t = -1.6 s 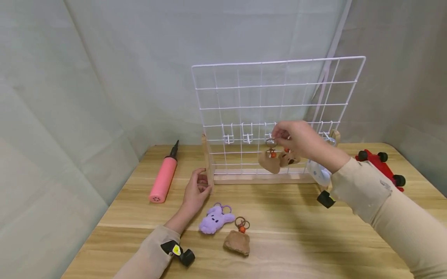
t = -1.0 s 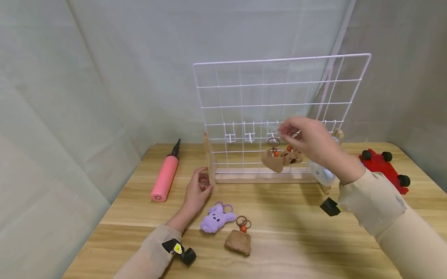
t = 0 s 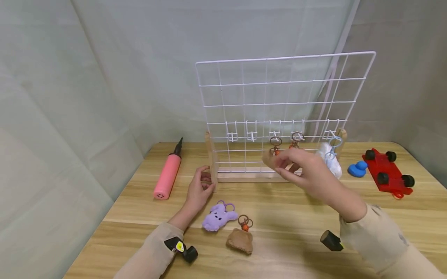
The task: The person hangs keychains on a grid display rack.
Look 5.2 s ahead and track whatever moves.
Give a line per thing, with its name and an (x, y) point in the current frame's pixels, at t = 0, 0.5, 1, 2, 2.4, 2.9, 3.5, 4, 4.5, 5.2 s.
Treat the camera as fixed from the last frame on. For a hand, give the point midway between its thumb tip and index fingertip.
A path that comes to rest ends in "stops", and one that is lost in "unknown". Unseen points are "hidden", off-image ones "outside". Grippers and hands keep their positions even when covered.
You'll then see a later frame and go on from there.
right hand: (269, 168) (258, 184) (247, 199) (238, 215) (236, 218) (235, 221) (236, 222) (236, 221) (237, 218) (239, 211)

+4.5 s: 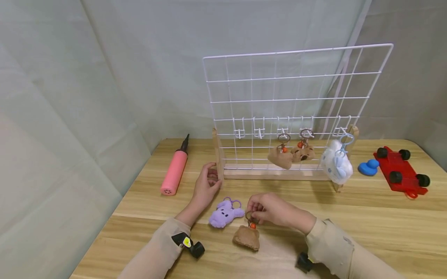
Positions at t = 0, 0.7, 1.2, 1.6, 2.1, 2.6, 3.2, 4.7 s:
brown plush keychain: (247, 236) (248, 232) (252, 220) (255, 208) (259, 194) (261, 180) (264, 161) (257, 158)
right hand: (244, 216) (246, 208) (247, 200) (252, 190) (256, 176) (259, 159) (260, 138) (256, 135)

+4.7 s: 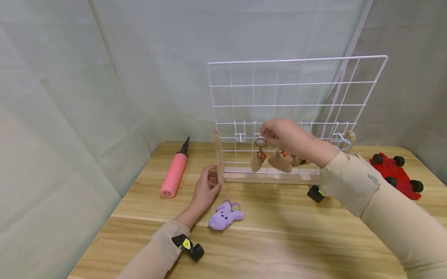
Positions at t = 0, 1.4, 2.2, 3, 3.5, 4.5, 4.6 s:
right hand: (257, 138) (249, 171) (236, 196) (230, 207) stops

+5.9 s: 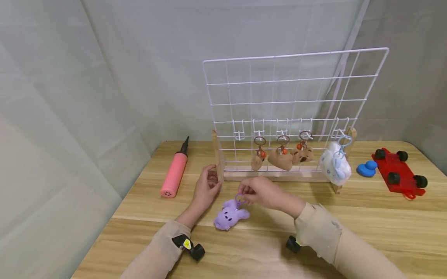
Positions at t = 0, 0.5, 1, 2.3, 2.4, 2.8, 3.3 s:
purple bunny keychain: (230, 215) (240, 208) (242, 191) (242, 158) stops
right hand: (234, 198) (236, 190) (235, 174) (233, 138) stops

